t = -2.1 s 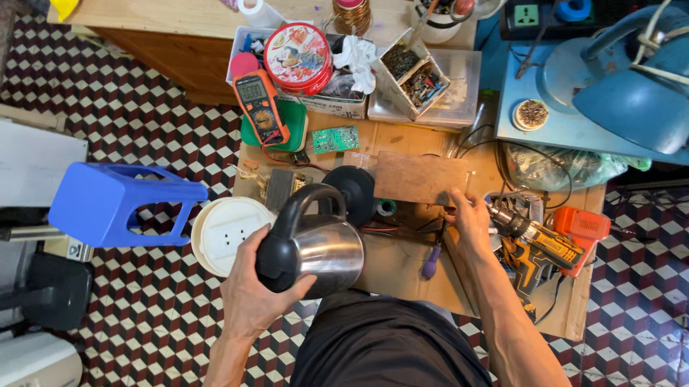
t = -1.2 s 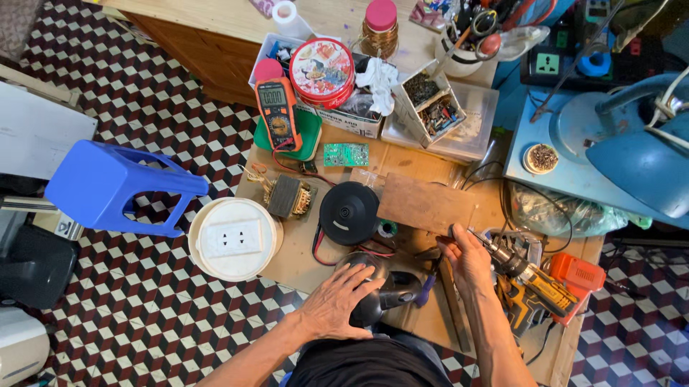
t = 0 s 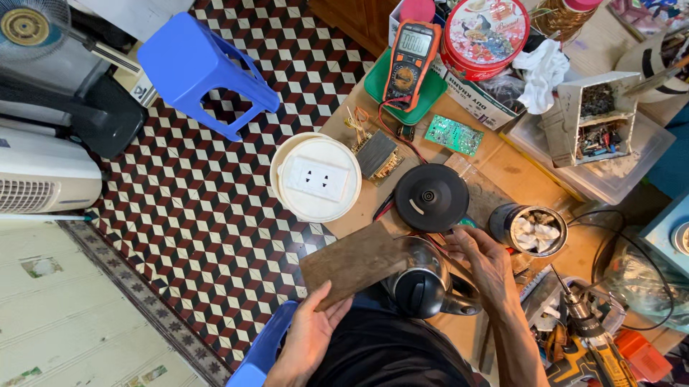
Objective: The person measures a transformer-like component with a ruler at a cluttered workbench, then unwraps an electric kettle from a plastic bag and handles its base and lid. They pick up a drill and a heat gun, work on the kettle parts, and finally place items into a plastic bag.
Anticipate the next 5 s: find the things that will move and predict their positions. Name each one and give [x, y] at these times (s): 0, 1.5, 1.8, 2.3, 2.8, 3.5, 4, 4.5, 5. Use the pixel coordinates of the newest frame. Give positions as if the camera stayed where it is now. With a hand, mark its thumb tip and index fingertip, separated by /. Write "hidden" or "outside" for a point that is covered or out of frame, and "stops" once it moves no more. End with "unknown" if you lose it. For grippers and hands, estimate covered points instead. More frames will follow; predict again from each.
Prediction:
stainless steel electric kettle: [417, 278] [417, 278] [417, 278] [417, 278] [417, 278] [417, 278] [417, 278] [417, 278] [528, 313]
brown wooden board: [353, 264] [368, 208] [367, 218] [370, 227] [365, 213] [371, 215] stops
round black kettle base: [432, 198] [507, 204] [501, 215] [491, 215] [505, 215] [513, 219] [498, 214] [458, 195] [449, 176]
left hand: [327, 285]/[333, 276] [352, 224]/[351, 222] [354, 236]/[349, 231] [358, 221]/[347, 207] [349, 196]/[344, 194] [479, 226]/[483, 209] [466, 227]/[470, 206] [432, 210]/[434, 193] [431, 196]/[432, 176]
right hand: [462, 231]/[454, 229] [532, 221]/[545, 222] [527, 235]/[540, 233] [517, 232]/[530, 228] [536, 234]/[549, 230] [555, 260]/[556, 250] [540, 255]/[542, 244] [478, 339]/[493, 301] [557, 364]/[601, 348]

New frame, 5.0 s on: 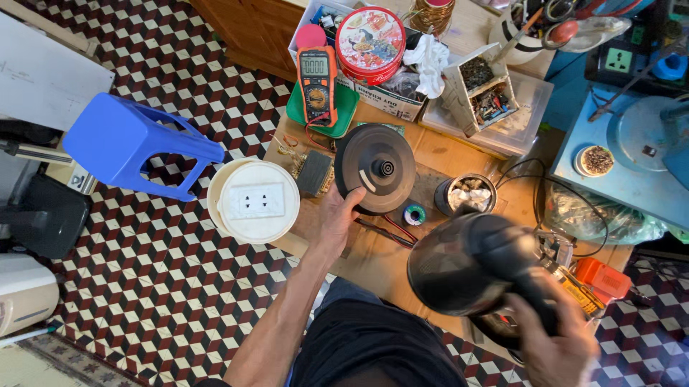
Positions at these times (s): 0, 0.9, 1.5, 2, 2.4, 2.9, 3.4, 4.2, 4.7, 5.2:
stainless steel electric kettle: [472, 264] [611, 174] [584, 159] [533, 158] [527, 155] [510, 160] [469, 184] [411, 279] [394, 284] [395, 292]
round black kettle base: [376, 169] [471, 160] [438, 153] [406, 160] [405, 159] [401, 158] [366, 183] [380, 189] [398, 205] [437, 221]
left hand: [365, 191]/[362, 173] [476, 221]/[459, 162] [445, 212]/[428, 156] [382, 174]/[403, 150] [389, 176]/[402, 154] [392, 189]/[394, 162] [361, 198]/[383, 183] [354, 184]/[362, 180] [374, 193]/[382, 189] [415, 220]/[420, 210]
right hand: [508, 300]/[537, 273] outside/[663, 244] [674, 235]/[642, 224] [631, 217]/[604, 209] [609, 211]/[585, 204] [588, 214]/[569, 210] [549, 233]/[533, 239] [424, 313]/[450, 289] [418, 328]/[428, 307] [438, 332]/[448, 300]

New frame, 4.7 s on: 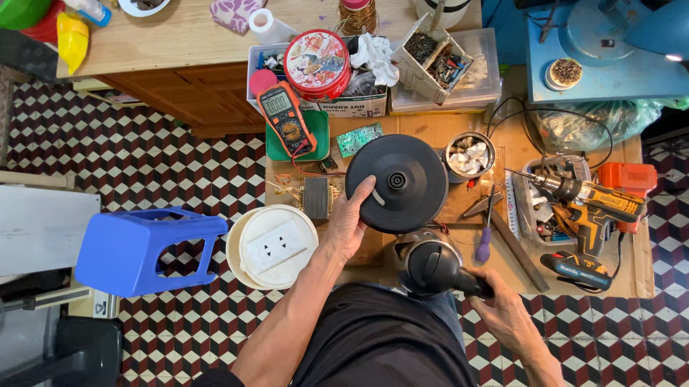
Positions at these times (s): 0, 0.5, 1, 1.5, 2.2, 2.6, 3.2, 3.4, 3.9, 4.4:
round black kettle base: [396, 184] [439, 182] [530, 193] [534, 182] [526, 183] [524, 184] [526, 183] [526, 182] [533, 177] [542, 171]
left hand: [369, 182]/[375, 177] [418, 189]/[420, 180] [509, 189]/[502, 183] [529, 187]/[492, 176] [528, 187]/[485, 177] [525, 188]/[482, 182] [526, 187]/[480, 178] [526, 186]/[480, 177] [526, 187]/[476, 167] [499, 176]/[513, 173]
right hand: [471, 295]/[470, 270] [490, 289]/[485, 254] [569, 198]/[552, 187] [566, 188]/[551, 176] [558, 186]/[541, 177] [556, 185]/[541, 178] [557, 185]/[542, 177] [558, 184]/[541, 177] [565, 183]/[550, 174] [536, 227]/[545, 186]

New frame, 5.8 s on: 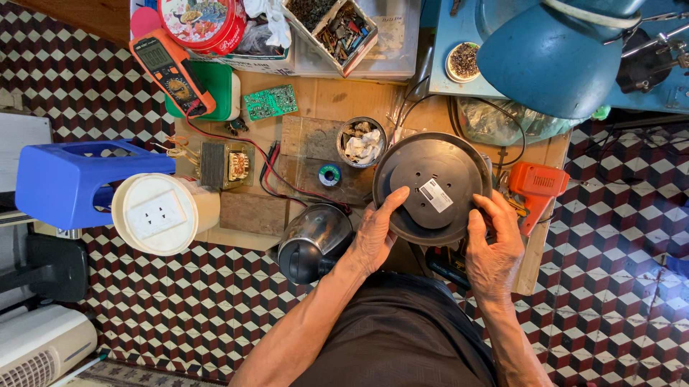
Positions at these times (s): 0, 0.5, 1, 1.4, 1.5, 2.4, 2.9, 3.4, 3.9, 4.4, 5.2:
stainless steel electric kettle: [314, 244] [314, 244] [314, 244] [314, 244] [314, 244] [307, 238] [410, 239] [442, 219] [436, 203] [360, 218] [337, 247]
round black kettle base: [433, 189] [434, 185] [422, 170] [263, 147] [277, 142] [296, 147] stops
left hand: [401, 193]/[408, 189] [407, 197]/[414, 189] [400, 189]/[397, 175] [265, 166]/[250, 138] [273, 160]/[262, 130] [283, 178]/[267, 151] [347, 209]/[370, 185] [413, 221]/[411, 157] [422, 205]/[413, 148] [299, 196]/[314, 179] [301, 219]/[333, 227]
right hand: [474, 213]/[476, 196] [476, 211]/[476, 193] [467, 201]/[469, 183] [421, 208]/[415, 203] [400, 229]/[396, 221] [352, 263]/[350, 233] [480, 263]/[473, 261] [451, 240]/[433, 243] [448, 243]/[426, 238] [417, 241]/[413, 244] [376, 291]/[368, 267]

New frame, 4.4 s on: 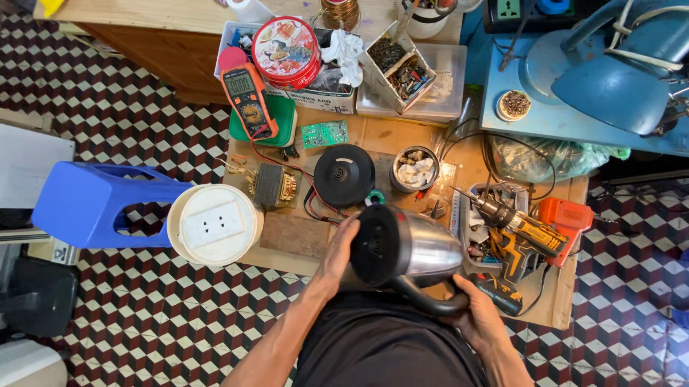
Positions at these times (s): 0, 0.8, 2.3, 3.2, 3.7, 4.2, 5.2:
stainless steel electric kettle: [407, 247] [381, 278] [384, 262] stops
orange soldering gun: [565, 219] [565, 219] [570, 222] [548, 217] [572, 216] outside outside
yellow and black cordless drill: [525, 231] [525, 231] [545, 230] [509, 229] [518, 233] [527, 225] [527, 225]
left hand: [357, 221]/[364, 209] [344, 248]/[370, 259] [543, 256]/[539, 236] [501, 265]/[480, 252] [507, 270]/[482, 255] [619, 299]/[593, 264] outside
right hand: [457, 274]/[450, 279] [423, 321]/[416, 295] [591, 221]/[591, 215] [540, 240]/[544, 242] [561, 232]/[557, 234] outside outside

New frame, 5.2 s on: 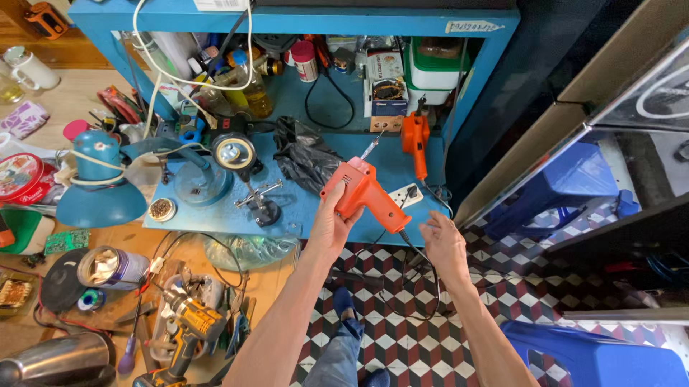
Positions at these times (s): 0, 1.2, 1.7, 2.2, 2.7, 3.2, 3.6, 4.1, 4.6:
orange soldering gun: [355, 187] [359, 152] stops
filled green plastic bag: [250, 252] [250, 252] [250, 252] [250, 252] [254, 240] [290, 255] [351, 281] [356, 223] [319, 175]
magnifier stand with clips: [262, 204] [262, 204] [262, 204] [262, 204] [262, 204] [262, 204] [262, 204] [265, 176] [255, 154]
left hand: [338, 183]/[344, 178] [385, 217]/[361, 203] [432, 239]/[418, 226] [286, 258]/[282, 259] [265, 234]/[257, 230] [296, 290]/[290, 271] [279, 257]/[266, 246] [284, 192]/[253, 165] [271, 168]/[239, 140]
right hand: [421, 225]/[430, 212] [414, 200]/[419, 192] [389, 130]/[379, 114] [305, 270]/[300, 254] [327, 286]/[333, 278] [294, 262]/[308, 266] [343, 280]/[359, 270] [371, 211]/[370, 204] [330, 158]/[330, 152]

